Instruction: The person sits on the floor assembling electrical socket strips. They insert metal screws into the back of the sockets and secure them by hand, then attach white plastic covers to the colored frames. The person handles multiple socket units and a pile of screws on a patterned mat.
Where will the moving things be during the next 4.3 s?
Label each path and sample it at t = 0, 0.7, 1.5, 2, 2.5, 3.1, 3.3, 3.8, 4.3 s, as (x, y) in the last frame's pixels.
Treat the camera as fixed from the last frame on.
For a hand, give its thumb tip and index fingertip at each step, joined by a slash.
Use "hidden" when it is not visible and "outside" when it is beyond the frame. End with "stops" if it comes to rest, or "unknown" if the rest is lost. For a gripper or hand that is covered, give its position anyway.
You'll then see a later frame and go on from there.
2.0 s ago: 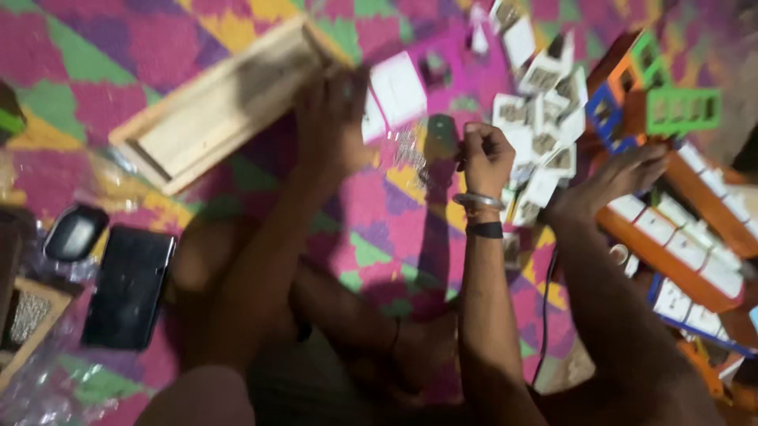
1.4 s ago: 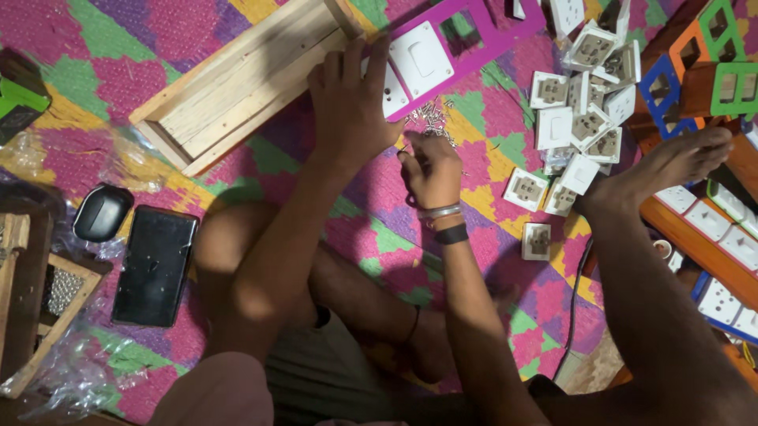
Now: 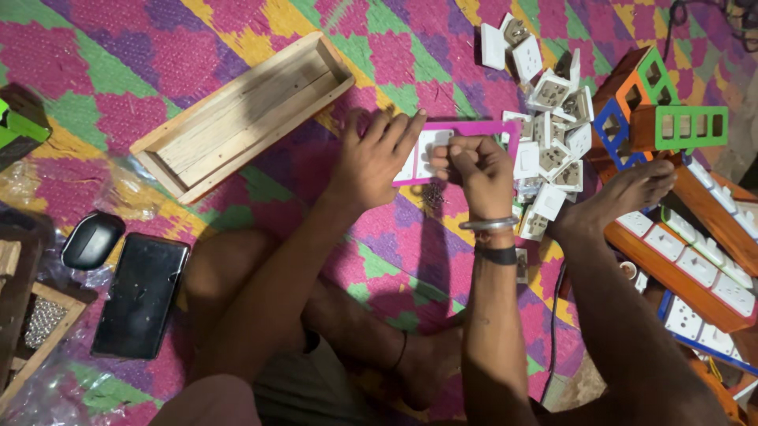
pink switchboard frame with sockets: (443, 149) (442, 155) (466, 164) (465, 160) (388, 102) (384, 99) (387, 94) (407, 84) (435, 96)
left hand: (407, 171)/(417, 113) (396, 172)/(423, 111) (416, 196)/(428, 136) (412, 227)/(453, 178) (393, 146)/(378, 90) (363, 129)/(381, 102) (366, 128)/(389, 112) (372, 137)/(387, 132) (387, 152)/(417, 148)
right hand: (457, 148)/(453, 139) (435, 141)/(434, 140) (503, 173)/(481, 188) (487, 154)/(470, 178) (657, 194)/(673, 196) (432, 207)/(432, 202) (424, 192)/(424, 187) (426, 197)/(428, 193) (454, 126)/(445, 123)

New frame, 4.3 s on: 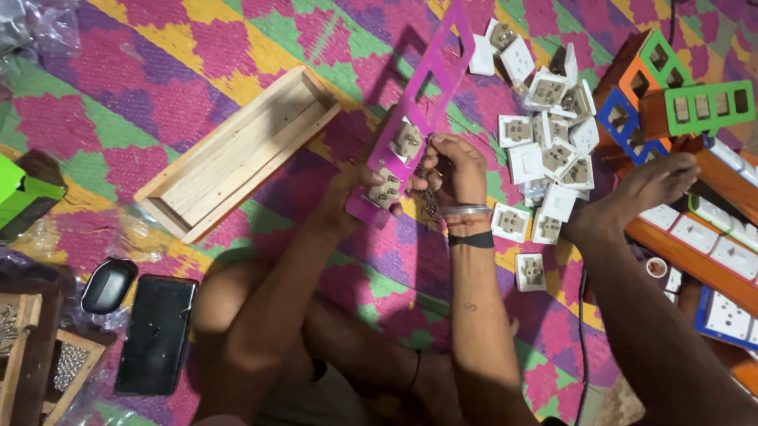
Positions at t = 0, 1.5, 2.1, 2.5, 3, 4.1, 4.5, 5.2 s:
pink switchboard frame with sockets: (415, 115) (422, 125) (406, 105) (384, 102) (386, 100) (424, 119) (425, 123) (434, 134)
left hand: (374, 174)/(405, 166) (380, 179)/(412, 166) (371, 164)/(399, 142) (349, 154)/(375, 127) (353, 152)/(382, 132) (386, 179)/(411, 174) (390, 184)/(417, 167) (396, 188)/(418, 181)
right hand: (441, 138)/(432, 137) (440, 133)/(435, 156) (444, 153)/(444, 125) (453, 161)/(452, 159) (435, 162)/(434, 155) (447, 129)/(445, 122) (436, 125)/(431, 123) (445, 132)/(445, 127)

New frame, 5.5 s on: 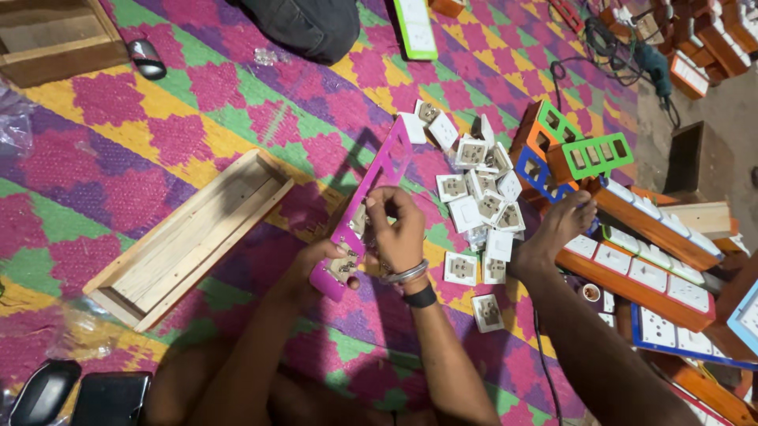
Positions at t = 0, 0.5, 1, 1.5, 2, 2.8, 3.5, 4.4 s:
pink switchboard frame with sockets: (367, 201) (367, 200) (367, 194) (371, 204) (370, 197) (349, 168) (318, 161) (322, 165)
left hand: (337, 248)/(360, 244) (346, 259)/(363, 258) (343, 254)/(350, 209) (347, 260)/(353, 201) (336, 243)/(346, 206) (293, 213)/(323, 197) (268, 218)/(282, 186) (282, 222)/(289, 188)
right hand: (372, 197)/(374, 195) (370, 193)/(372, 199) (376, 191)/(380, 192) (384, 191)/(390, 195) (383, 193)/(390, 175) (412, 169)/(408, 173) (371, 213)/(371, 207) (366, 205)/(364, 201)

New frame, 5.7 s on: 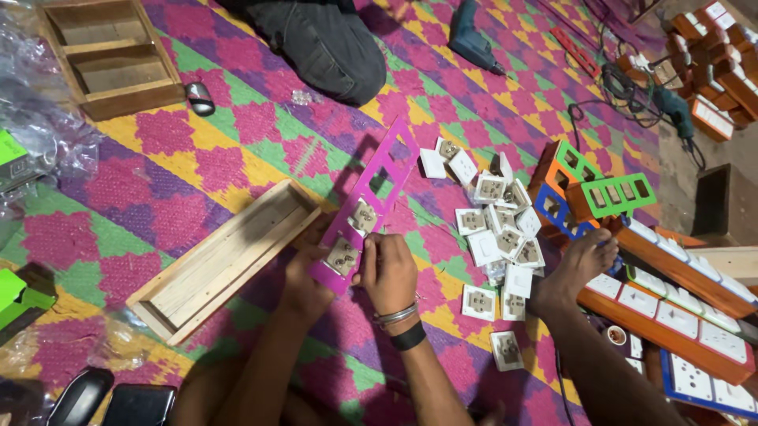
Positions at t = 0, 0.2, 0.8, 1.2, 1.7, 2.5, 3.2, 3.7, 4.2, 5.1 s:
pink switchboard frame with sockets: (370, 201) (370, 199) (352, 209) (311, 193) (316, 203) (370, 218) (369, 217) (368, 219) (375, 221) (419, 260)
left hand: (324, 248)/(339, 217) (319, 250)/(338, 222) (304, 252)/(333, 227) (270, 243)/(284, 213) (281, 251)/(285, 220) (328, 260)/(338, 235) (334, 263)/(346, 235) (333, 262)/(346, 235) (339, 268)/(352, 239) (373, 333)/(368, 273)
right hand: (369, 242)/(373, 242) (370, 240)/(377, 255) (364, 277)/(365, 248) (387, 266)/(384, 260) (371, 253)/(371, 249) (375, 243)/(376, 239) (362, 241)/(364, 233) (357, 244)/(360, 236) (367, 234)/(376, 232) (444, 265)/(434, 272)

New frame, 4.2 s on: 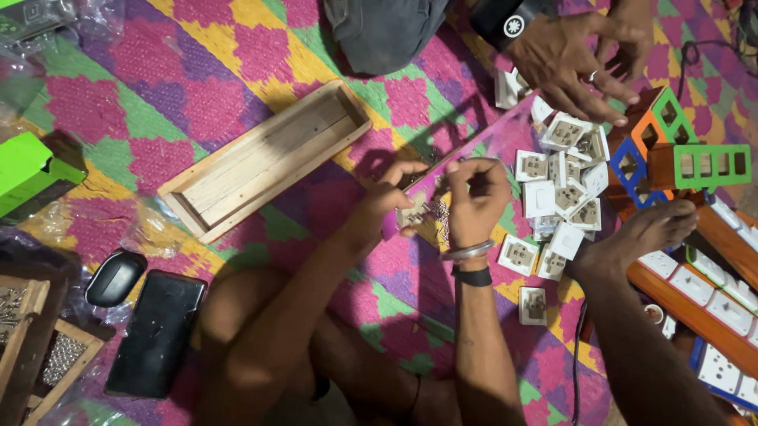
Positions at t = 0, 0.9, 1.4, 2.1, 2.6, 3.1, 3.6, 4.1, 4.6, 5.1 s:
pink switchboard frame with sockets: (459, 154) (500, 212) (445, 226) (438, 203) (458, 195) (476, 214) (471, 216) (460, 218) (452, 209) (449, 205)
white switch module: hidden hidden hidden hidden hidden (499, 215) (489, 218) (482, 221) (493, 201) (471, 195)
left hand: (405, 199)/(424, 168) (427, 276)/(442, 214) (383, 258)/(375, 203) (407, 244)/(393, 191) (403, 231)/(417, 172) (428, 243)/(432, 183) (423, 251)/(436, 183) (430, 244)/(451, 180) (431, 243)/(435, 176) (431, 243)/(435, 175)
right hand: (445, 167)/(456, 167) (524, 223)/(508, 228) (583, 352)/(598, 325) (556, 286)/(556, 276) (533, 239)/(557, 196) (488, 245)/(499, 189) (492, 253)/(515, 183) (467, 250)/(487, 188) (515, 204)/(511, 191) (479, 211)/(485, 213)

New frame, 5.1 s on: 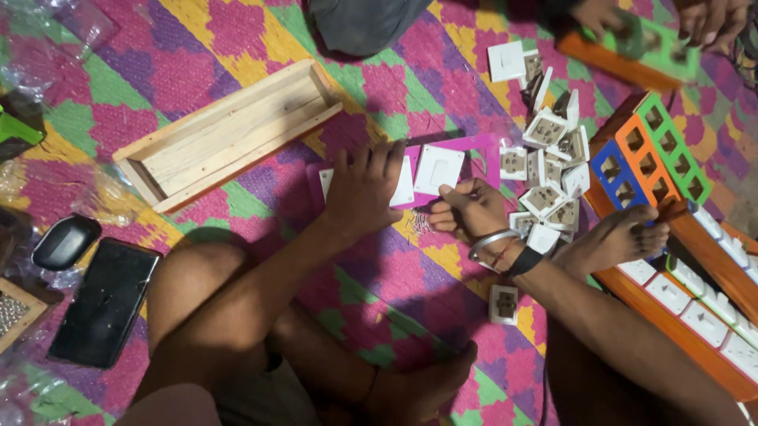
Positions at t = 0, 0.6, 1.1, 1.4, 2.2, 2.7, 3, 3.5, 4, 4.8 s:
pink switchboard frame with sockets: (413, 174) (400, 168) (392, 154) (390, 157) (400, 168) (399, 172) (402, 173) (401, 147) (405, 146) (406, 153)
white switch module: (439, 170) (423, 164) (412, 146) (412, 148) (421, 165) (422, 166) (425, 166) (423, 139) (427, 138) (425, 150)
left hand: (396, 212)/(399, 142) (393, 209)/(383, 137) (390, 196)/(371, 121) (389, 198)/(371, 125) (386, 206)/(387, 133) (389, 208)/(388, 137) (393, 206)/(388, 134) (404, 187)/(381, 114) (395, 187)/(385, 112) (396, 193)/(390, 120)
right hand: (446, 185)/(452, 189) (450, 192)/(461, 191) (430, 216)/(434, 202) (431, 210)/(436, 196) (445, 179)/(441, 180) (446, 180)/(448, 181) (452, 175)/(459, 171) (446, 185)/(443, 179) (440, 198)/(439, 184) (453, 189)/(447, 185)

